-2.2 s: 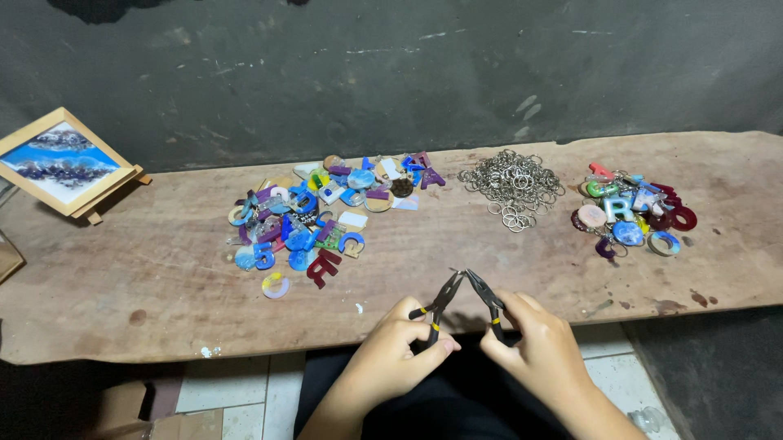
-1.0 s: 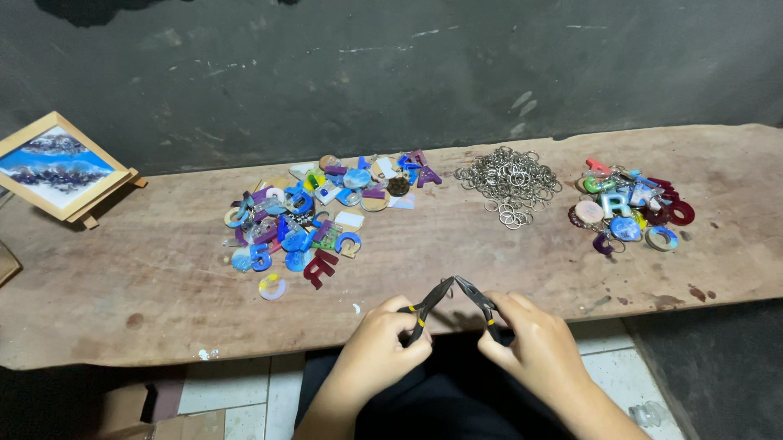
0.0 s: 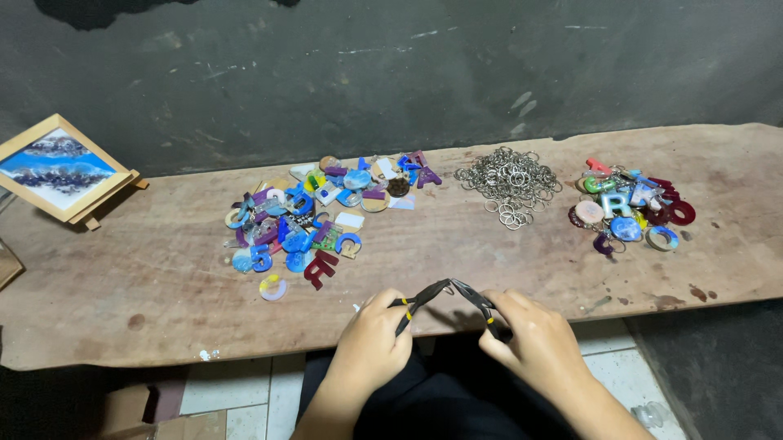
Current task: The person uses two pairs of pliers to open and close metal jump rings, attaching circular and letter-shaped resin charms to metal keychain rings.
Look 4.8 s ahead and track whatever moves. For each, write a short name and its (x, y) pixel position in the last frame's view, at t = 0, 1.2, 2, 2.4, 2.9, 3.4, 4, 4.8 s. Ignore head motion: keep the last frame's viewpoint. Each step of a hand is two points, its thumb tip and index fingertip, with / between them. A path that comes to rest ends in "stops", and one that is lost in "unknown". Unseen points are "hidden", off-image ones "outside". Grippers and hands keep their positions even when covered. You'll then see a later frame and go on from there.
black pliers with yellow-trimmed handles: (418, 302) (405, 259) (410, 252) (407, 254) (403, 254) (404, 253) (391, 254) (384, 245)
black pliers with yellow-trimmed handles: (480, 303) (451, 256) (449, 254) (449, 253) (445, 257) (438, 256) (442, 251) (434, 258)
metal key ring with short chain: (449, 288) (431, 246) (430, 245) (431, 244) (425, 245) (421, 243) (423, 243) (417, 270)
left hand: (401, 327)/(405, 327) (402, 280)/(398, 288) (409, 270)/(402, 275) (407, 273)/(399, 276) (400, 270)/(390, 277) (401, 267)/(391, 273) (388, 272)/(382, 274) (384, 256)/(381, 263)
right hand: (487, 335)/(481, 302) (447, 279)/(448, 245) (446, 275)/(443, 240) (447, 275)/(444, 242) (444, 278)/(440, 250) (438, 285)/(427, 266) (440, 278)/(437, 256) (432, 279)/(432, 255)

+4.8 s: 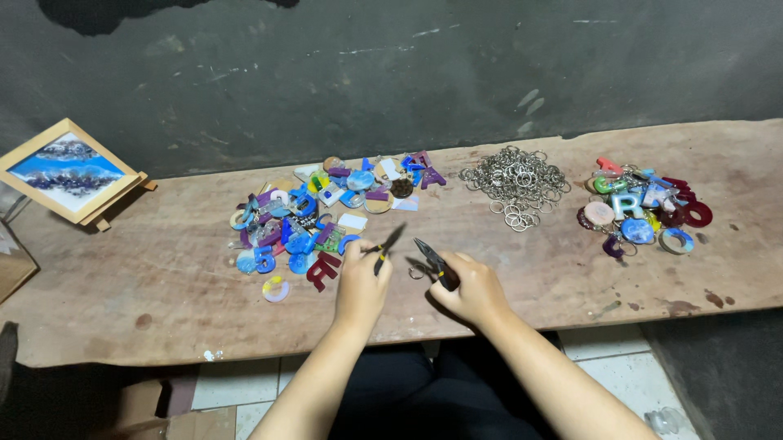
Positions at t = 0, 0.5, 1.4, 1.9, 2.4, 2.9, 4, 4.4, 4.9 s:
black pliers with yellow-trimmed handles: (385, 248) (416, 263) (401, 243) (413, 248) (411, 248) (419, 255) (395, 252) (384, 257) (387, 259)
black pliers with yellow-trimmed handles: (436, 262) (477, 243) (477, 239) (461, 253) (457, 253) (460, 251) (451, 266) (440, 274) (441, 272)
metal key ring with short chain: (416, 273) (416, 273) (413, 265) (443, 268) (444, 269) (447, 275) (433, 271) (421, 267) (423, 265)
left hand: (385, 259)/(382, 266) (416, 277)/(412, 271) (414, 260)/(415, 261) (440, 261)/(444, 261) (439, 261)/(440, 260) (442, 271)/(442, 266) (422, 264)/(420, 262) stops
right hand: (433, 283)/(434, 259) (463, 263)/(463, 247) (461, 264)/(460, 249) (447, 273)/(447, 263) (445, 272)/(447, 267) (450, 269)/(451, 265) (442, 277)/(448, 276) (439, 289)/(431, 267) (440, 286)/(432, 270)

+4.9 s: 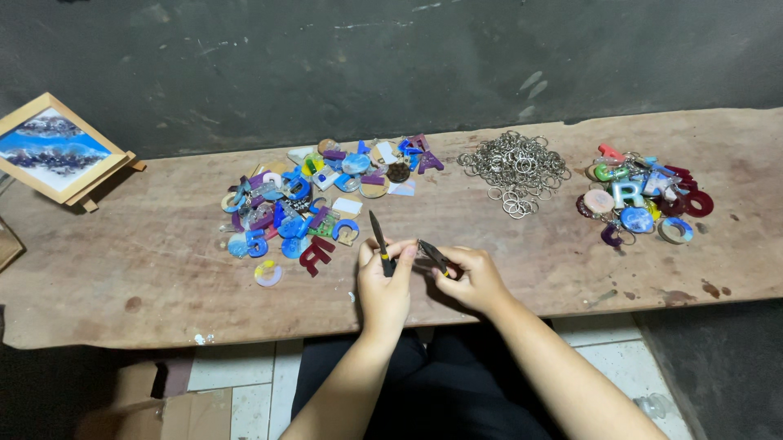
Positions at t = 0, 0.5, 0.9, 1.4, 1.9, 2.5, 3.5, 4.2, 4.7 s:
black pliers with yellow-trimmed handles: (380, 243) (383, 243) (382, 239) (385, 238) (403, 243) (403, 245) (408, 242) stops
black pliers with yellow-trimmed handles: (436, 258) (437, 261) (439, 260) (437, 260) (443, 272) (445, 270) (451, 264) (445, 267) (446, 269)
metal key ring with short chain: (417, 251) (417, 254) (417, 253) (420, 253) (427, 269) (429, 268) (433, 264) (428, 269) (427, 271)
left hand: (411, 248)/(411, 242) (411, 250)/(411, 246) (412, 251)/(410, 250) (411, 251)/(407, 248) (426, 262)/(422, 262) (426, 264)/(424, 262) (427, 264)/(422, 264) (422, 269)/(418, 270) (420, 270)/(416, 271)

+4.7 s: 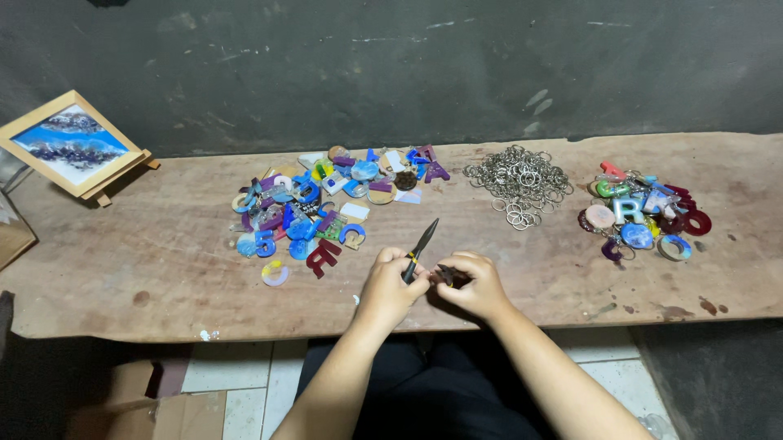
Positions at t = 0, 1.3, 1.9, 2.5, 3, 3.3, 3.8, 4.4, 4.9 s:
black pliers with yellow-trimmed handles: (418, 249) (402, 246) (393, 243) (397, 243) (396, 242) (384, 250) (401, 261) (404, 264) (408, 270)
black pliers with yellow-trimmed handles: (450, 275) (448, 269) (429, 270) (430, 270) (431, 268) (437, 262) (443, 258) stops
metal key ring with short chain: (432, 276) (425, 273) (407, 261) (409, 262) (411, 260) (412, 254) (423, 248) (422, 248) (420, 268)
left hand: (426, 275)/(422, 276) (416, 269)/(412, 268) (394, 258)/(387, 263) (400, 258)/(393, 257) (402, 256)/(396, 258) (392, 265)/(390, 272) (397, 286)/(398, 277) (402, 285)/(399, 275) (416, 285)/(393, 294)
right hand: (437, 281)/(436, 272) (433, 277)/(436, 265) (430, 288)/(422, 259) (432, 287)/(422, 259) (433, 286)/(423, 260) (435, 279)/(430, 253) stops

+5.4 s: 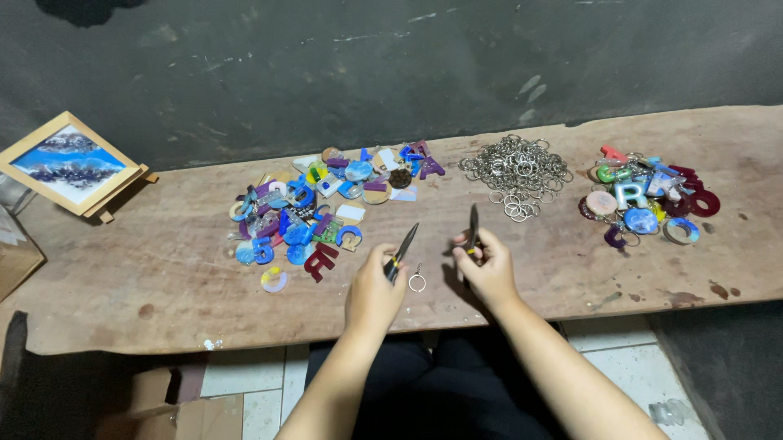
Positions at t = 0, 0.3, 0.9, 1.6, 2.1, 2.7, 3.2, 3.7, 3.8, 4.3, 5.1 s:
black pliers with yellow-trimmed handles: (400, 254) (425, 248) (406, 237) (406, 242) (417, 245) (391, 244) (377, 239) stops
black pliers with yellow-trimmed handles: (473, 237) (491, 228) (479, 233) (462, 251) (462, 250) (451, 255) (433, 266) stops
metal key ring with short chain: (417, 281) (418, 276) (418, 265) (433, 262) (442, 263) (427, 262) (412, 257) stops
left hand: (405, 271)/(392, 249) (420, 268)/(418, 251) (416, 257)/(413, 246) (427, 250)/(424, 246) (439, 264)/(430, 254) (423, 253)/(412, 245) (410, 248)/(399, 242) stops
right hand: (453, 253)/(452, 242) (474, 238)/(473, 234) (457, 246)/(459, 240) (447, 262)/(447, 255) (441, 265)/(441, 262) (437, 268)/(440, 262) (430, 286)/(423, 267) (430, 281)/(422, 258) (431, 281)/(424, 259) (430, 286)/(423, 264) (430, 287)/(422, 268)

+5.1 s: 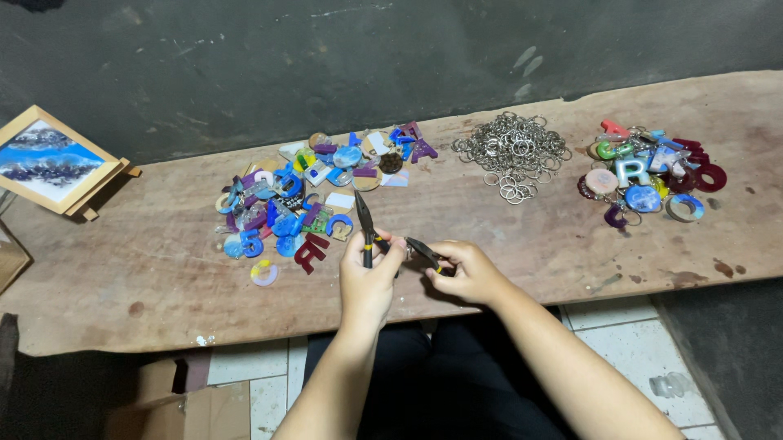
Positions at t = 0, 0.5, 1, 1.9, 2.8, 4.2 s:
black pliers with yellow-trimmed handles: (368, 231) (373, 241) (403, 256) (399, 258) (396, 261) (386, 265)
metal key ring with short chain: (407, 247) (424, 236) (425, 238) (420, 241) (418, 243) (412, 248)
left hand: (402, 242)/(391, 236) (387, 253)/(387, 242) (401, 273)/(406, 254) (393, 273)/(395, 258) (393, 277)/(397, 266) (394, 281)/(383, 280)
right hand: (425, 275)/(416, 256) (434, 264)/(420, 252) (437, 264)/(427, 253) (433, 269)/(428, 260) stops

